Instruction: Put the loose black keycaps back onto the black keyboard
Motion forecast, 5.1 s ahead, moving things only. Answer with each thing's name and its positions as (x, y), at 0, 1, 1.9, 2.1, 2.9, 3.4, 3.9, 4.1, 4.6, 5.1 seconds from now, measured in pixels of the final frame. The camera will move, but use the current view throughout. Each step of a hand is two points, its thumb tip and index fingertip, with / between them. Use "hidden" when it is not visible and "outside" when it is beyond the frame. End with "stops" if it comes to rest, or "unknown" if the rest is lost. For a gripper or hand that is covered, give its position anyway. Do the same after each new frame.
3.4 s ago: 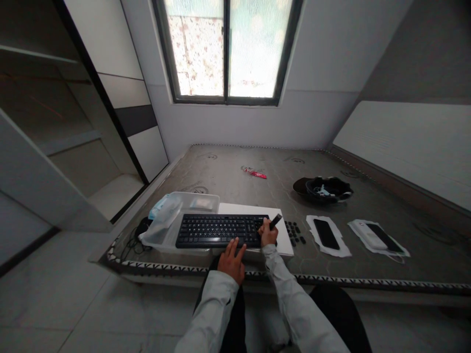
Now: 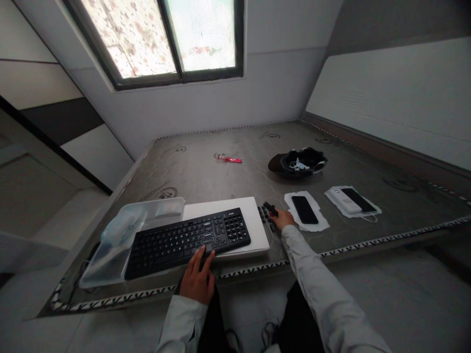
slim black handheld tool: (271, 209) (268, 209) (268, 209) (267, 211) (268, 210) (269, 210) (273, 207) (277, 206) (301, 209) (275, 222)
right hand: (271, 217)/(270, 213) (271, 216)/(270, 210) (270, 215)/(269, 210) (270, 218)/(267, 211) (270, 216)/(269, 210) (271, 216)/(271, 214) (272, 211)/(272, 211) (274, 208)/(274, 210) (289, 210)/(287, 215) (272, 230)/(278, 229)

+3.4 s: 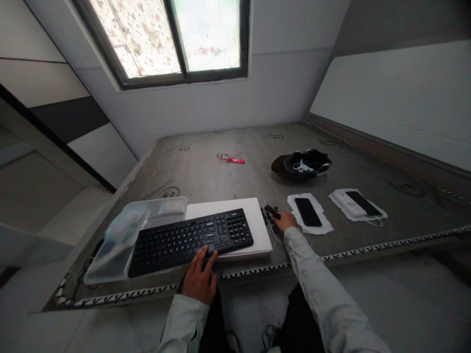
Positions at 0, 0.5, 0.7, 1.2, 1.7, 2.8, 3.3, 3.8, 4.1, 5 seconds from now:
slim black handheld tool: (272, 212) (276, 208) (281, 207) (305, 211) (278, 224) (272, 222) (276, 221) (275, 221) (273, 222) (282, 217)
right hand: (274, 218)/(274, 216) (275, 213)/(275, 213) (277, 210)/(277, 212) (293, 212)/(291, 217) (275, 231)/(281, 231) (274, 231)/(276, 226) (275, 229)/(276, 227) (274, 230)/(277, 226) (275, 232)/(275, 225) (278, 221)/(279, 222)

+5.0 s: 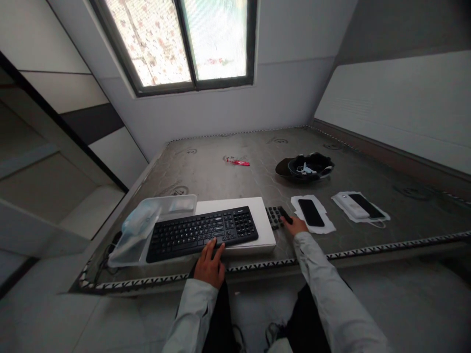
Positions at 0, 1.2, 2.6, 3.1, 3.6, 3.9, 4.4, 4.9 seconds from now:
slim black handheld tool: (286, 216) (239, 194) (233, 193) (234, 193) stops
left hand: (217, 262)/(224, 245) (227, 263)/(226, 240) unknown
right hand: (281, 219)/(283, 220) (237, 190)/(236, 199) (229, 191)/(231, 200) (232, 192)/(232, 201) stops

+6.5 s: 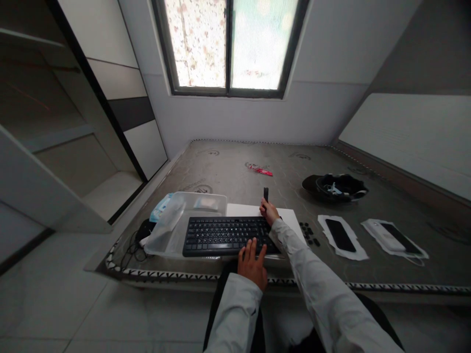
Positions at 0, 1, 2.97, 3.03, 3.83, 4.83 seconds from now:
slim black handheld tool: (266, 197) (252, 198) hidden hidden (266, 197) (280, 201)
right hand: (262, 197)/(263, 205) (251, 202)/(254, 208) unknown

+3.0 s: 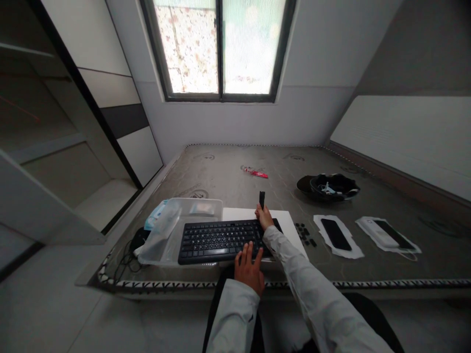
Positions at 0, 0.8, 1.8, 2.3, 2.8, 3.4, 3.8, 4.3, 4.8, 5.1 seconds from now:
slim black handheld tool: hidden (261, 200) (274, 204) (269, 204) (269, 202) (274, 205) (265, 201) (254, 200) (245, 202) (249, 201)

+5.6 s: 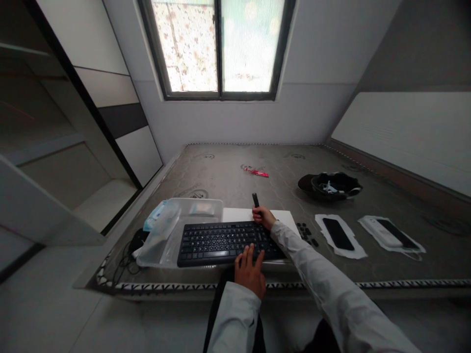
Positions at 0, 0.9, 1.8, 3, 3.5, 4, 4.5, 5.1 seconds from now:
slim black handheld tool: (256, 202) (271, 202) (264, 202) (278, 205) (264, 202) (261, 202) (265, 206) (257, 213)
right hand: (254, 211)/(257, 211) (266, 209)/(269, 211) (260, 207)/(263, 210) (271, 208)/(274, 213) (258, 207)/(261, 211) (257, 210)/(260, 211) (257, 208)/(259, 216) (253, 213)/(255, 221)

